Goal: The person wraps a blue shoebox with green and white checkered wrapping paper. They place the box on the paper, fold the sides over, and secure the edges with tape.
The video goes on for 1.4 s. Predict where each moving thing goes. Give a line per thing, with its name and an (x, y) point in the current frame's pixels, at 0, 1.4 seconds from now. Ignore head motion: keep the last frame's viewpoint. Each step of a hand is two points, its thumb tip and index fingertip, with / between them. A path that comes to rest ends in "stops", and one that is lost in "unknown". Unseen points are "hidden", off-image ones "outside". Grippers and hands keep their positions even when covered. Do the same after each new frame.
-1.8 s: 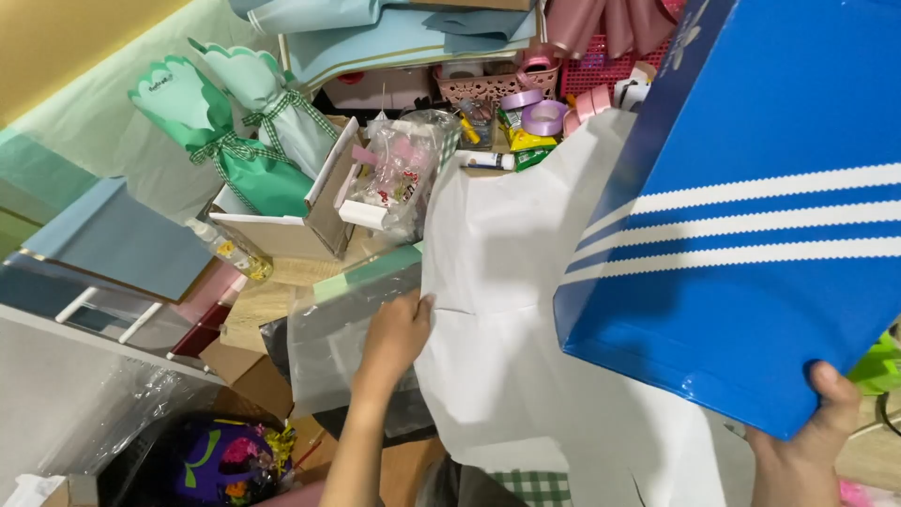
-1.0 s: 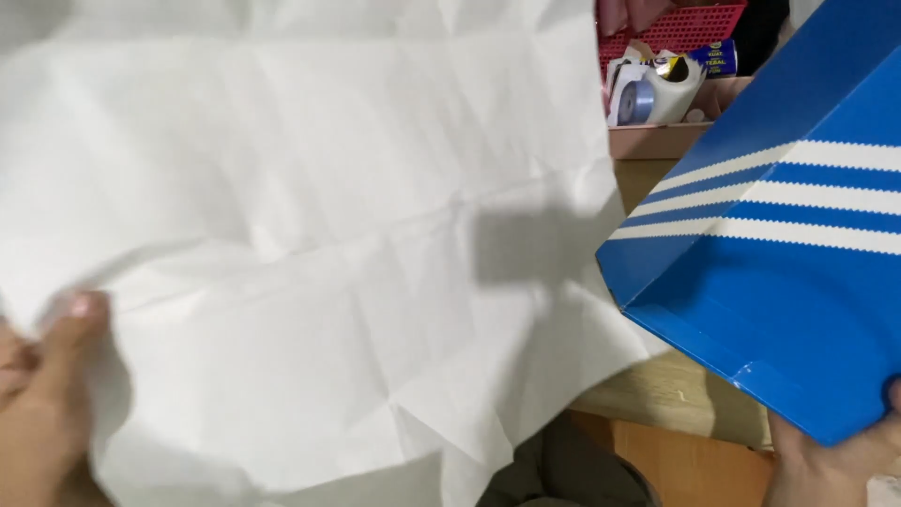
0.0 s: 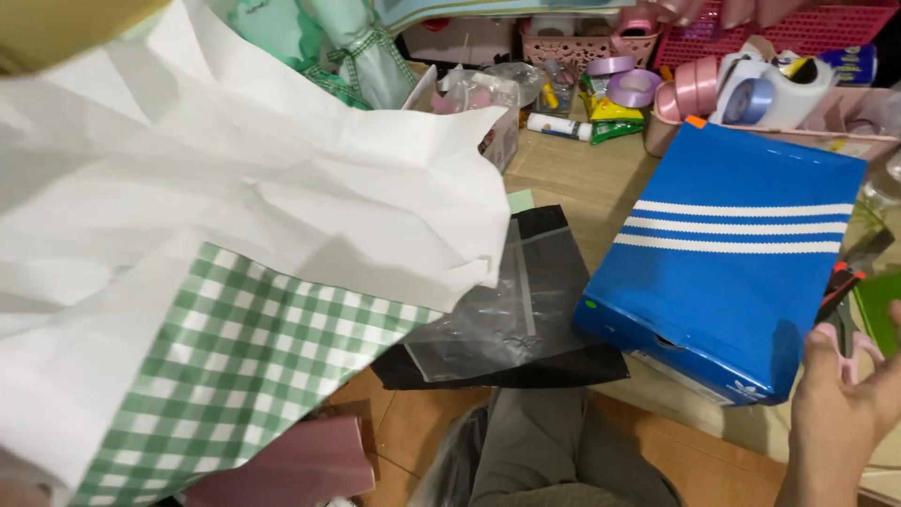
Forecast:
green and white checkered wrapping paper: (239, 246) (638, 264)
left hand: (9, 419)/(25, 407) (510, 378)/(514, 343)
right hand: (817, 333)/(883, 312) outside

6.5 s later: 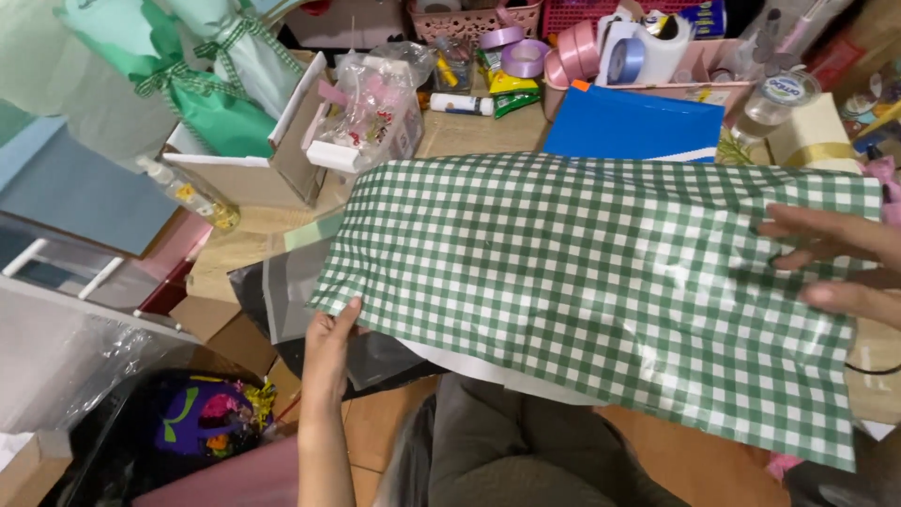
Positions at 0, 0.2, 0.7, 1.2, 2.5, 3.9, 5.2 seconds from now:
blue shoebox with white stripes: (636, 134) (636, 134) (636, 134) (636, 134) (613, 202) (862, 126) outside
green and white checkered wrapping paper: (591, 289) (575, 289) (562, 284) (572, 271) (346, 322) (452, 55) (533, 256)
left hand: (356, 298)/(350, 302) (352, 316)/(369, 336) (465, 358)/(479, 324) (516, 333)/(496, 371) (313, 402)/(306, 416) (510, 82)/(489, 90) (403, 209)/(400, 188)
right hand: (803, 293)/(774, 209) (714, 232)/(712, 191) (670, 246)/(673, 237) (676, 176)/(698, 132) (628, 330)/(661, 261) outside outside

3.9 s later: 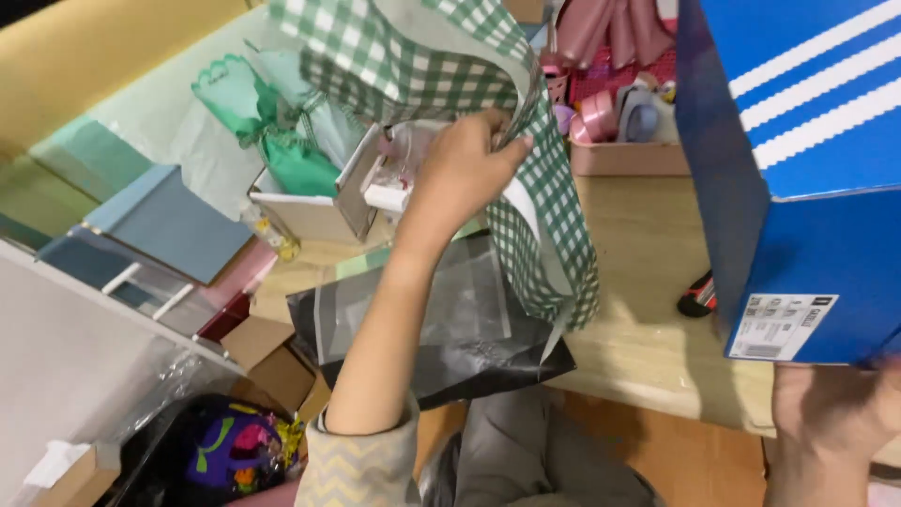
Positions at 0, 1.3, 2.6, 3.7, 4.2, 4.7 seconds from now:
blue shoebox with white stripes: (802, 169) (842, 166) (648, 211) (557, 267) (547, 298) (549, 291)
green and white checkered wrapping paper: (486, 120) (552, 284) (483, 326) (449, 328) (461, 358) (461, 356)
left hand: (529, 138)/(514, 146) (442, 238)/(439, 224) (393, 289)/(414, 277) (423, 406)/(421, 389) (412, 404)/(417, 396) (428, 408)/(435, 403)
right hand: outside/(873, 235) outside (726, 364)/(767, 308) (633, 397)/(649, 339) (666, 355)/(659, 305) (643, 325)/(679, 302)

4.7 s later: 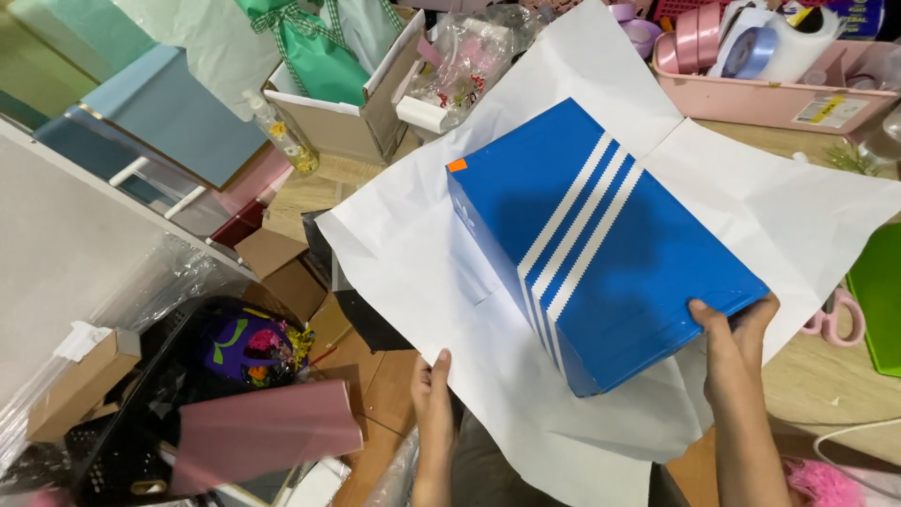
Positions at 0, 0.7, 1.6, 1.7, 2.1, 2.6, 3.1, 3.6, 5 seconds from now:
blue shoebox with white stripes: (598, 246) (612, 219) (654, 171) stops
green and white checkered wrapping paper: (486, 303) (552, 291) (625, 275) (625, 277) (636, 276) (627, 253) stops
left hand: (445, 351)/(451, 347) (521, 241)/(530, 259) (427, 219)/(415, 202) (408, 213)/(368, 182) (402, 178)/(407, 167) (387, 164)/(393, 174) (577, 258)/(581, 215) (618, 273)/(613, 230) (614, 260)/(602, 232)
right hand: (702, 301)/(748, 280) (756, 241)/(805, 207) (840, 307)/(852, 299) (863, 310)/(875, 305) (897, 309)/(898, 311) (866, 287)/(877, 285) (838, 302)/(838, 303) (808, 258)/(799, 237) outside

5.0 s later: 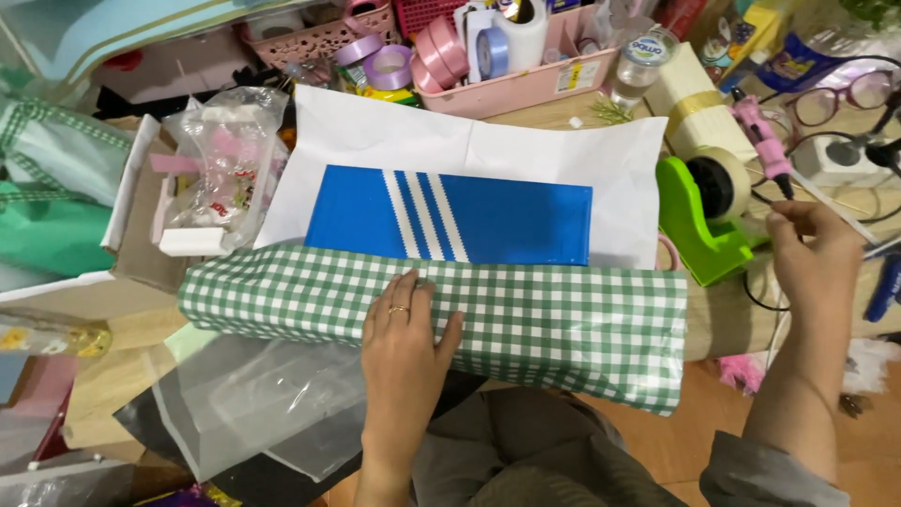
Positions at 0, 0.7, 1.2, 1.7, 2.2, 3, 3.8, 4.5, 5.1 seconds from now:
piece of clear tape: hidden (763, 246) (767, 257) (778, 273) (548, 234) (411, 253) (408, 259) (411, 258) (422, 262)
left hand: (457, 313)/(434, 292) (458, 315)/(435, 288) (458, 314)/(433, 286) (461, 311)/(435, 288) (459, 306)/(425, 273) stops
right hand: (780, 217)/(774, 212) (780, 234)/(793, 209) (770, 258)/(788, 251) (780, 268)/(789, 271) (565, 230)/(564, 235) (415, 244)/(426, 246) (411, 252)/(432, 251) (421, 252)/(445, 242) (480, 258)/(499, 247)

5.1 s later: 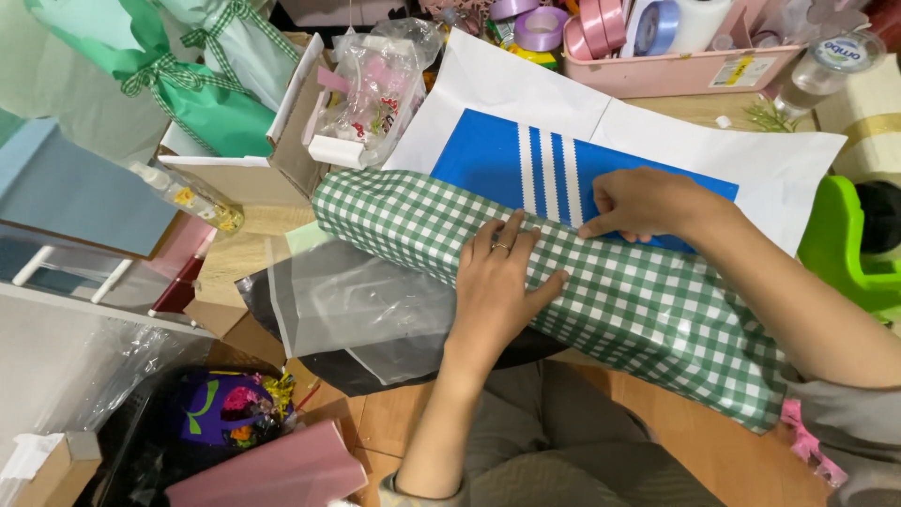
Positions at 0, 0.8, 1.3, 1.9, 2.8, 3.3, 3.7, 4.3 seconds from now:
blue shoebox with white stripes: (570, 180) (570, 180) (570, 180) (570, 180) (570, 180) (570, 180) (570, 180) (581, 210)
green and white checkered wrapping paper: (570, 275) (523, 265) (528, 258) (540, 281) (552, 272) (544, 272) (534, 277) (543, 279)
left hand: (563, 274)/(535, 233) (653, 291)/(640, 225) (653, 299)/(642, 234) (472, 99)/(477, 93) (581, 136)/(579, 115) (588, 174)/(587, 136) (579, 167)/(580, 142) (574, 168)/(561, 153)
right hand: (589, 233)/(611, 227) (670, 134)/(686, 116) (689, 160)/(687, 163) (712, 219)/(696, 189) (763, 221)/(728, 204) (801, 233)/(802, 200) (826, 247)/(809, 219) (730, 240)/(729, 237)

